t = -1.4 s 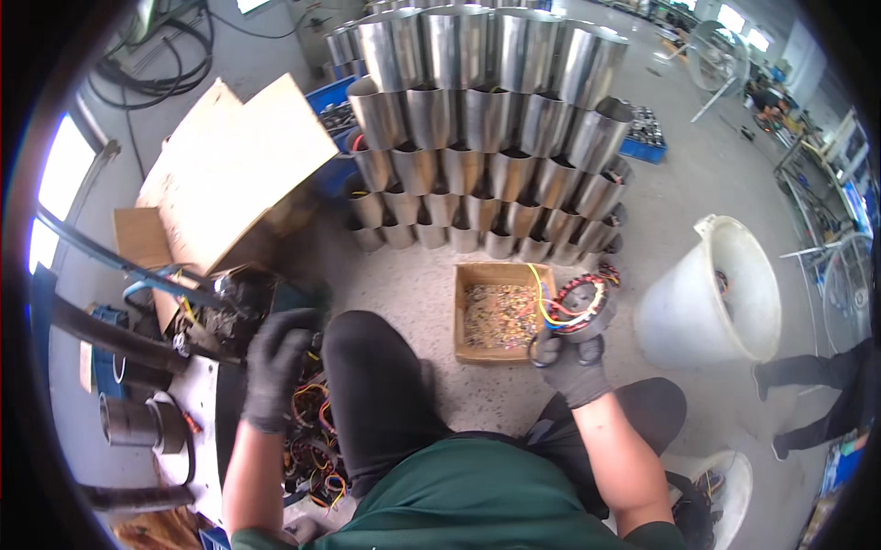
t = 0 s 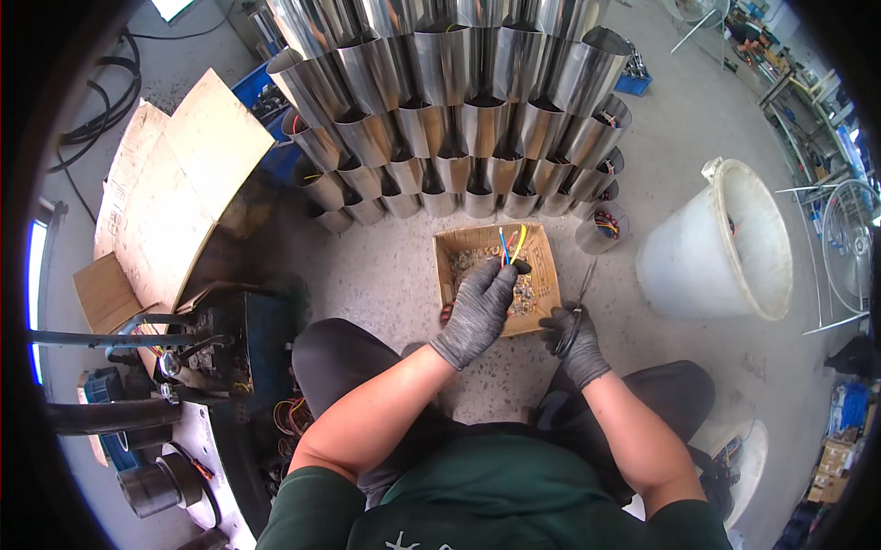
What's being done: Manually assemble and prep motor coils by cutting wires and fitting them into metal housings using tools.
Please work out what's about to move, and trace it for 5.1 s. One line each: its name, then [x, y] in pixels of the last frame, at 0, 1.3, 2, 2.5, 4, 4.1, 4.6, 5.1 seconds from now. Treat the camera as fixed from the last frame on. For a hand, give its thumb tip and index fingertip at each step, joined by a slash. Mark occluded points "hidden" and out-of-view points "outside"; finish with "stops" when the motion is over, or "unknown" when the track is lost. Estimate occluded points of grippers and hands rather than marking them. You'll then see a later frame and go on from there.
ring-shaped motor stator coil with colored wires: [460, 312] [484, 311] [480, 319] [482, 328] [485, 348] [486, 349] [473, 342] [284, 336]
black-handled metal scissors: [577, 309] [536, 322] [549, 315] [529, 330] [527, 330] [530, 329] [564, 302] [590, 282]
left hand: [511, 270]/[524, 273] [496, 306]/[497, 288] [494, 312]/[492, 301] [498, 320]/[500, 304] [511, 331]/[510, 335] [510, 331]/[511, 335] [495, 295]/[497, 299] [234, 330]/[244, 285]
right hand: [554, 308]/[554, 304] [528, 341]/[525, 331] [535, 323]/[530, 313] [522, 343]/[518, 334] [526, 349]/[516, 352] [527, 347]/[517, 350] [553, 319]/[546, 310] [571, 296]/[565, 276]

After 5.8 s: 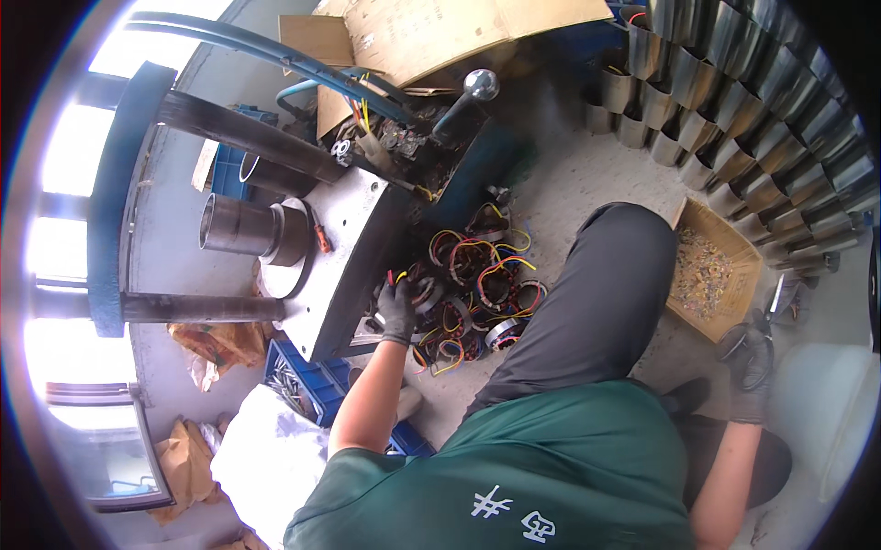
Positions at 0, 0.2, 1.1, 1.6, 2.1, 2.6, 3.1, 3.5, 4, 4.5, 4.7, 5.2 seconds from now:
black-handled metal scissors: [765, 322] [769, 334] hidden [829, 409] [829, 407] hidden [859, 379] [779, 335] [766, 338] [769, 345] [769, 346] [777, 353]
ring-shaped motor stator coil with colored wires: hidden hidden hidden hidden hidden [850, 427] [849, 343] [771, 289] [760, 294] [755, 301] [754, 302] [763, 307]
left hand: [396, 278]/[397, 274] [433, 278]/[411, 262] [741, 315]/[749, 304] [712, 316]/[717, 304] [708, 309]/[711, 296] [724, 320]/[733, 305] [785, 359]/[810, 351] [752, 332]/[766, 316] [743, 320]/[753, 314] [741, 273]/[742, 262] [730, 252]/[736, 235] [747, 219]/[751, 239]
right hand: [754, 323]/[748, 307] [767, 334]/[762, 330] [847, 437]/[846, 442] [824, 426]/[829, 408] [819, 421]/[824, 404] unknown

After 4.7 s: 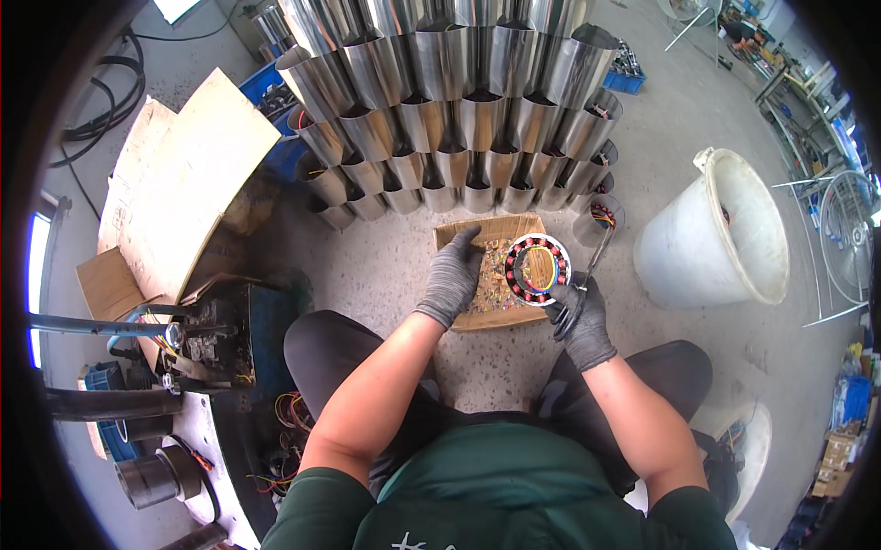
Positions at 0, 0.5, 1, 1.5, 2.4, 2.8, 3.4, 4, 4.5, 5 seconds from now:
black-handled metal scissors: [582, 287] [594, 286] [599, 286] [600, 287] [598, 287] [594, 286] [595, 286] [574, 288] [566, 290] [525, 318]
ring-shaped motor stator coil with colored wires: [537, 269] [547, 266] [555, 262] [558, 263] [555, 261] [553, 260] [554, 259] [522, 269] [527, 263] [491, 279]
left hand: [481, 254]/[478, 234] [463, 223]/[489, 229] [485, 242]/[491, 227] [483, 240]/[486, 226] [485, 245]/[488, 218] [490, 252]/[494, 224] [454, 222]/[487, 228] [451, 218]/[494, 216] [475, 232]/[479, 231] [463, 250]/[487, 241]
right hand: [555, 288]/[565, 277] [564, 290]/[576, 276] [571, 285]/[582, 273] [574, 284]/[585, 275] [571, 286]/[582, 274] [569, 285]/[582, 275] [566, 283]/[580, 273] [548, 290]/[540, 269] [540, 293]/[557, 275] [523, 298]/[520, 291]

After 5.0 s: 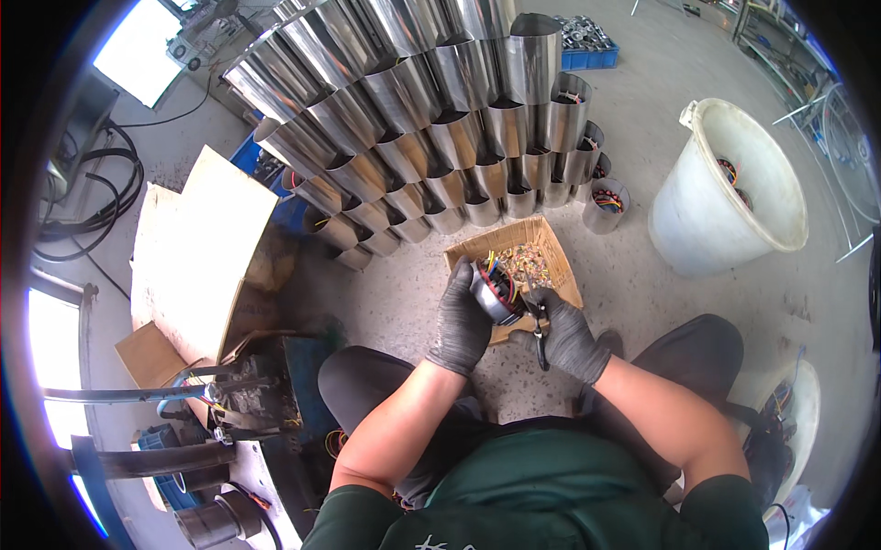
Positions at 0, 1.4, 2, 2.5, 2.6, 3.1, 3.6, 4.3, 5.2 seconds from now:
black-handled metal scissors: [537, 323] [576, 272] [567, 283] [549, 298] [544, 300] [548, 297] [538, 315] [542, 311] [536, 331]
ring-shaped motor stator coil with colored wires: [496, 291] [517, 288] [498, 286] [474, 278] [477, 279] [490, 292] [478, 282] [479, 278] [469, 283]
left hand: [463, 269]/[485, 256] [526, 292]/[504, 257] [512, 289]/[487, 257] [485, 283]/[457, 250] [485, 284]/[459, 250] [493, 298]/[480, 258] [491, 289]/[467, 254] [494, 289]/[468, 253] [479, 280]/[452, 257]
right hand: [529, 303]/[527, 297] [547, 282]/[559, 263] [537, 295]/[546, 275] [534, 304]/[532, 289] [529, 312]/[527, 296] [538, 313]/[530, 308] [536, 334]/[526, 323] [538, 319]/[528, 322] [533, 338]/[535, 330]

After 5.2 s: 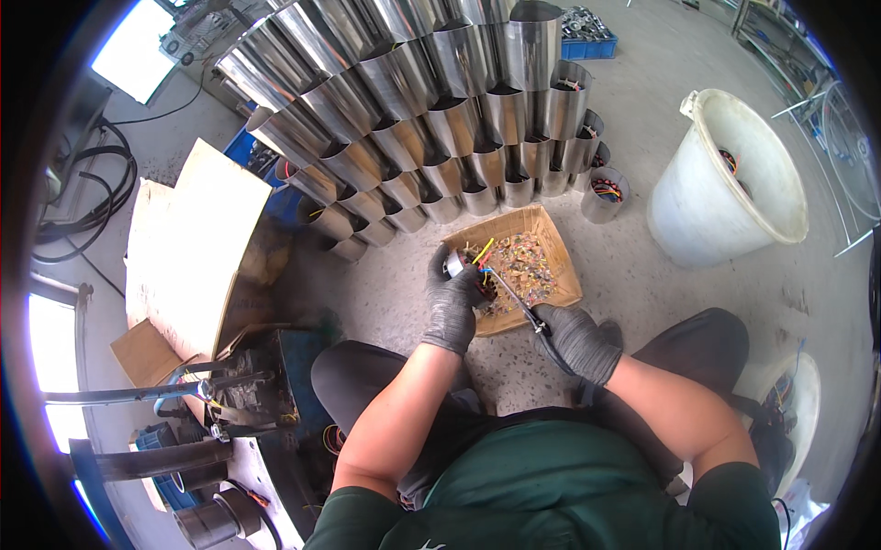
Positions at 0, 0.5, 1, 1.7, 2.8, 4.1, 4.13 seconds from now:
black-handled metal scissors: [535, 322] [541, 308] [540, 301] [542, 309] [536, 319] [544, 308] [544, 308]
ring-shaped motor stator coil with colored wires: [467, 274] [478, 279] [489, 286] [480, 280] [485, 280] [498, 276] [498, 277]
left hand: [477, 270]/[449, 247] [492, 281]/[466, 249] [505, 288]/[482, 257] [493, 282]/[467, 253] [500, 285]/[478, 250] [509, 293]/[492, 247] [509, 292]/[491, 247]
right hand: [533, 329]/[534, 321] [525, 320]/[534, 305] [535, 321]/[530, 314] [539, 312]/[529, 317] [541, 324]/[537, 313] stops

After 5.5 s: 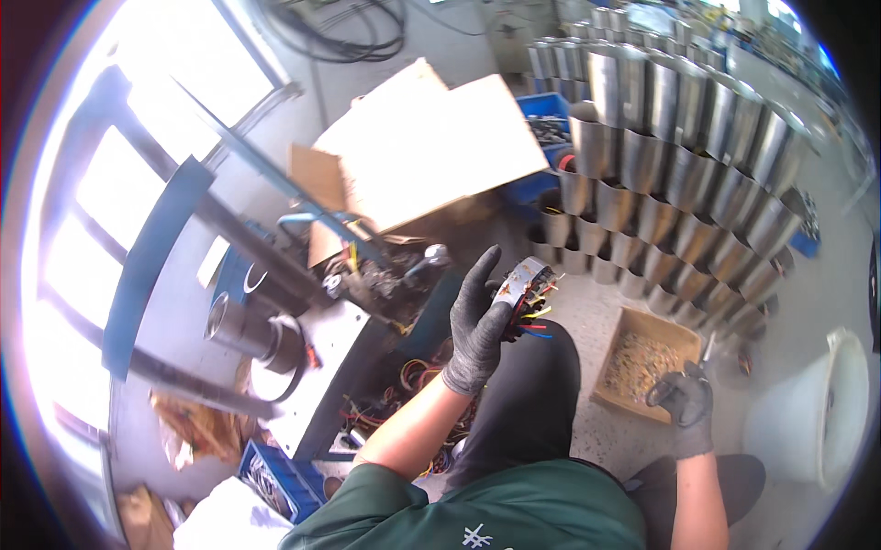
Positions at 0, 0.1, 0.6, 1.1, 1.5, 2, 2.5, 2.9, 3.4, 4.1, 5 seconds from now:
black-handled metal scissors: [695, 374] [698, 361] [701, 343] [711, 360] [688, 357] [683, 379] [680, 381] [683, 376] [685, 381] [686, 383] [689, 375]
ring-shaped motor stator coil with colored wires: [523, 291] [491, 290] [410, 346] [365, 322] [614, 326] [674, 374] [664, 376] [659, 372] [656, 368] [649, 381] [652, 377]
left hand: [506, 302]/[493, 251] [476, 304]/[468, 256] [387, 335]/[397, 322] [356, 321]/[347, 308] [595, 302]/[605, 291] [680, 367]/[681, 339] [670, 361]/[668, 339] [665, 358]/[667, 334] [659, 354]/[663, 333] [656, 356]/[660, 354] [658, 355]/[662, 346]
right hand: [676, 375]/[680, 366] [681, 365]/[677, 358] [686, 350]/[685, 341] [691, 363]/[690, 347] [664, 365]/[675, 347] [662, 370]/[674, 366] [666, 365]/[673, 364] [670, 362]/[673, 360] [676, 371]/[680, 367] [666, 383]/[683, 364] [675, 373]/[689, 360]

